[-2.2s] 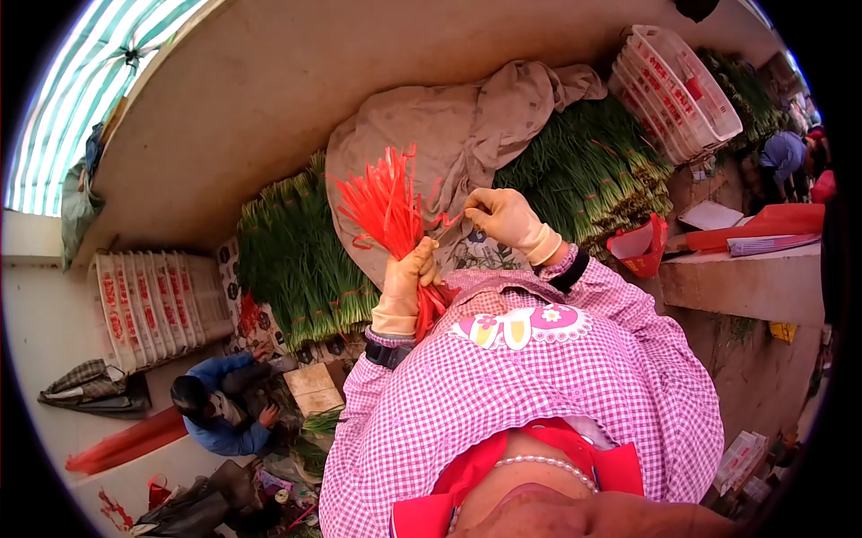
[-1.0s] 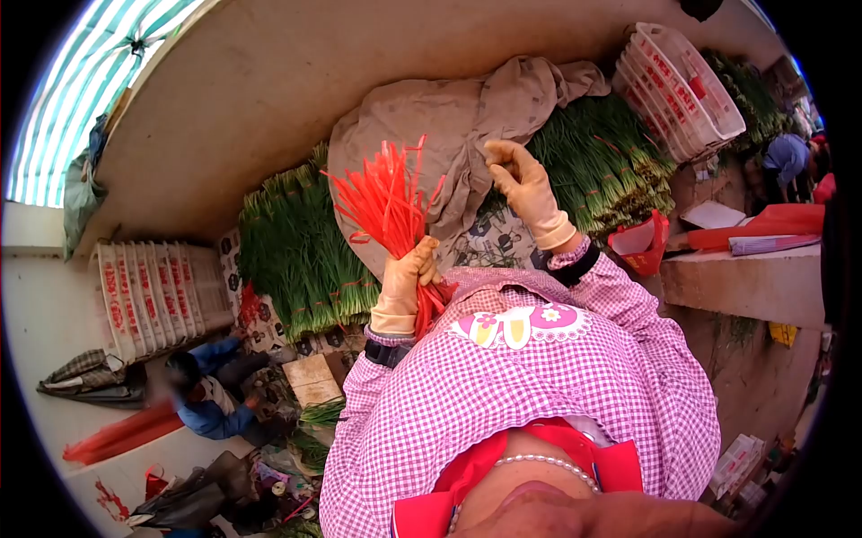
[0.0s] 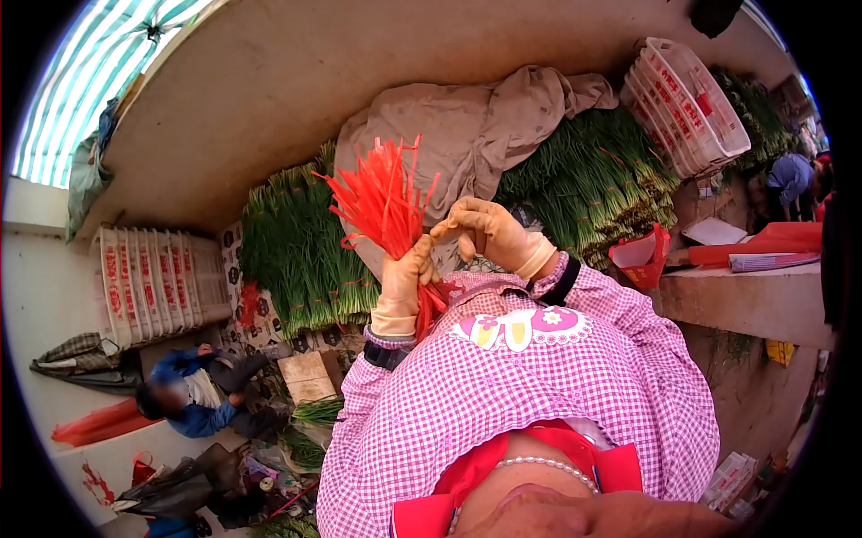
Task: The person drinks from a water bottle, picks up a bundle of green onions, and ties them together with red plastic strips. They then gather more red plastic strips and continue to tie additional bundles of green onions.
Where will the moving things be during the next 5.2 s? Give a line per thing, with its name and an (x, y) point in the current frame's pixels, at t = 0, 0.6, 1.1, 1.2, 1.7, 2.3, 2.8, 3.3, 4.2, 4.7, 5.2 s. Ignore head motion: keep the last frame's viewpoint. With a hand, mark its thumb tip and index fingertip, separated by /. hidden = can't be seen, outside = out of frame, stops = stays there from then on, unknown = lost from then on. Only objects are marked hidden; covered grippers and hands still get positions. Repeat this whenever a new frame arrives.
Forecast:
bundle of red plastic strips: (400, 242) (403, 238) (428, 217) (429, 211) (442, 204) (448, 207) (424, 168) (424, 175) (442, 202) (461, 199) (466, 191)
left hand: (427, 233)/(431, 244) (436, 231)/(438, 237) (446, 234)/(446, 222) (447, 228)/(445, 214) (460, 216)/(454, 202) (464, 221)/(463, 211) (442, 189)/(438, 180) (434, 182)/(427, 179) (417, 203)/(420, 196) (424, 219)/(430, 209) (423, 196)/(426, 189)
right hand: (460, 209)/(454, 218) (456, 245)/(442, 253) (416, 246)/(409, 218) (410, 232)/(408, 210) (422, 171)/(421, 169) (421, 170)/(418, 170) (431, 180)/(438, 163) (439, 186)/(446, 177) (450, 209)/(435, 195) (458, 191)/(448, 187) (460, 174)/(462, 182)

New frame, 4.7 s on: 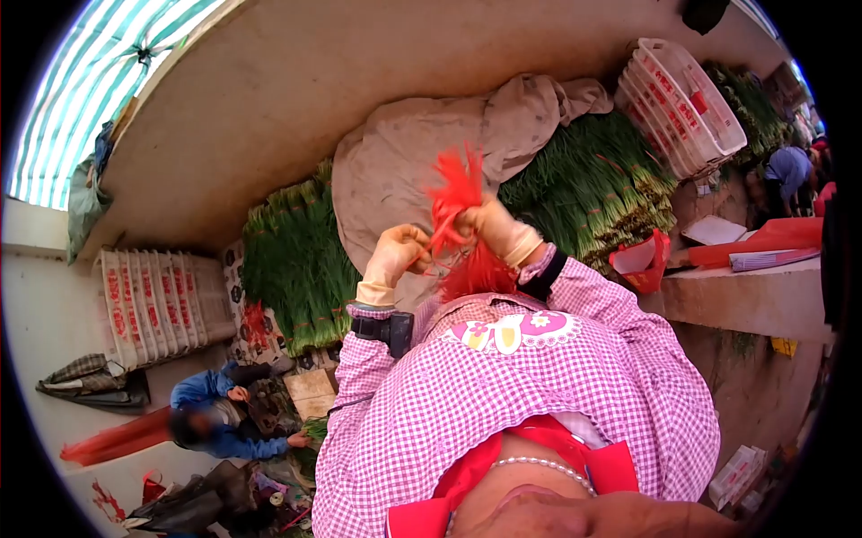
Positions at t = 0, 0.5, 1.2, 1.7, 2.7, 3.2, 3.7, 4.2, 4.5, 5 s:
bundle of red plastic strips: (457, 222) (461, 216) (460, 227) (470, 225) (464, 221) (467, 219) (472, 236) stops
left hand: (421, 243)/(427, 233) (419, 223)/(421, 215) (446, 229)/(442, 225) (455, 245)/(455, 242) (454, 228)/(453, 231) (415, 219)/(423, 215) (438, 238)/(444, 224) (446, 235)/(445, 224) (444, 229)/(444, 220) (461, 231)/(460, 223)
right hand: (454, 215)/(443, 211) (454, 200)/(457, 207) (448, 207)/(448, 217) (464, 192)/(452, 204) (448, 210)/(440, 212) (452, 215)/(442, 214) (452, 214)/(437, 213) (453, 202)/(437, 204) stops

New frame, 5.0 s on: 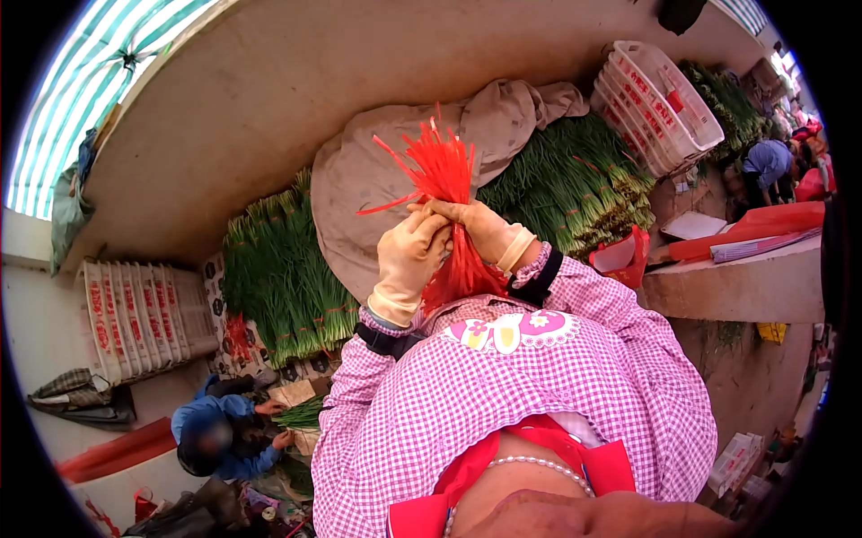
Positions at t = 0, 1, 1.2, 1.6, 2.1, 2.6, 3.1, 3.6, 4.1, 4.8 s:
bundle of red plastic strips: (458, 226) (459, 219) (454, 224) (455, 219) (455, 223) (456, 223) (436, 242) (416, 249) (377, 268) (347, 320)
left hand: (446, 228)/(445, 220) (392, 242)/(380, 203) (401, 230)/(376, 195) (416, 214)/(380, 185) (446, 229)/(416, 190) (463, 252)/(442, 198) (441, 253)/(402, 201) (419, 266)/(391, 226) (384, 282)/(362, 247) (356, 322)/(335, 289)
right hand: (437, 200)/(416, 208) (447, 188)/(435, 187) (442, 198)/(429, 193) (438, 210)/(430, 202) (443, 221)/(434, 199) (438, 226)/(437, 208) (454, 223)/(451, 211) (427, 260)/(429, 258) (388, 271)/(394, 269) (362, 308)/(365, 302)

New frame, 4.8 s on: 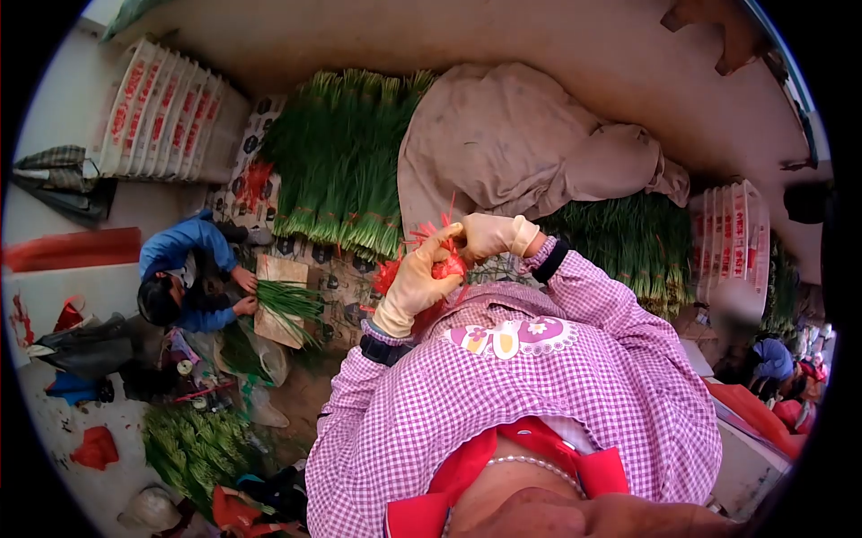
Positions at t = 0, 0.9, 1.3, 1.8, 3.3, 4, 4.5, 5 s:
bundle of red plastic strips: (442, 262) (460, 298) (471, 309) (395, 325) (360, 403) (278, 448) (259, 456) (268, 498)
left hand: (459, 274)/(456, 226) (478, 303)/(459, 267) (485, 313)/(462, 278) (400, 331)/(361, 304) (334, 403)/(306, 391) (262, 443)/(245, 432) (241, 453)/(235, 452) (268, 491)/(263, 493)
right hand: (462, 259)/(464, 253) (469, 271)/(466, 264) (475, 292)/(472, 296) (398, 290)/(401, 292) (390, 409)/(358, 384) (273, 457)/(270, 436) (249, 445)/(250, 447) (247, 502)/(252, 500)

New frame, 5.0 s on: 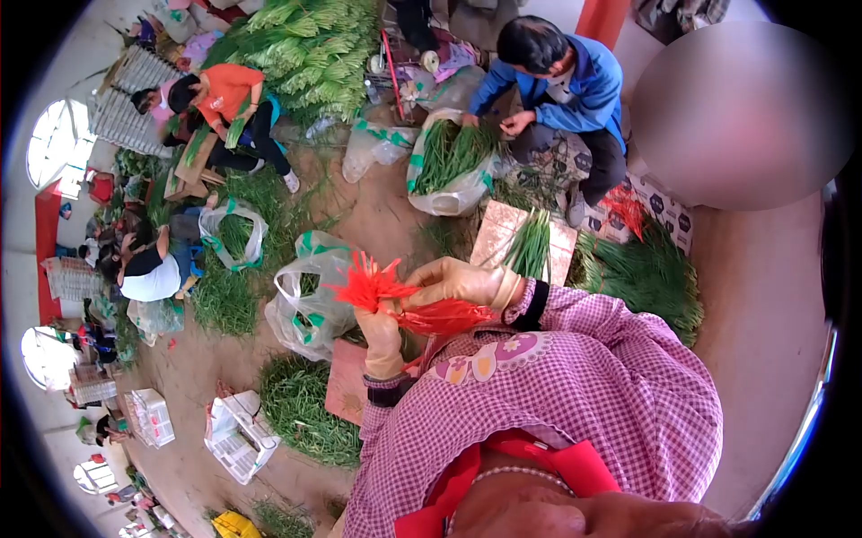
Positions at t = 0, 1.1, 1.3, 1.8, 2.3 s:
bundle of red plastic strips: (401, 312) (328, 131) (326, 101) (343, 32) outside
left hand: (392, 288)/(375, 265) (310, 90)/(309, 102) (306, 62)/(311, 65) (351, 3)/(359, 3) outside
right hand: (414, 300)/(404, 295) (339, 168)/(336, 161) (339, 130)/(340, 129) (334, 60)/(339, 56) (455, 19)/(468, 14)

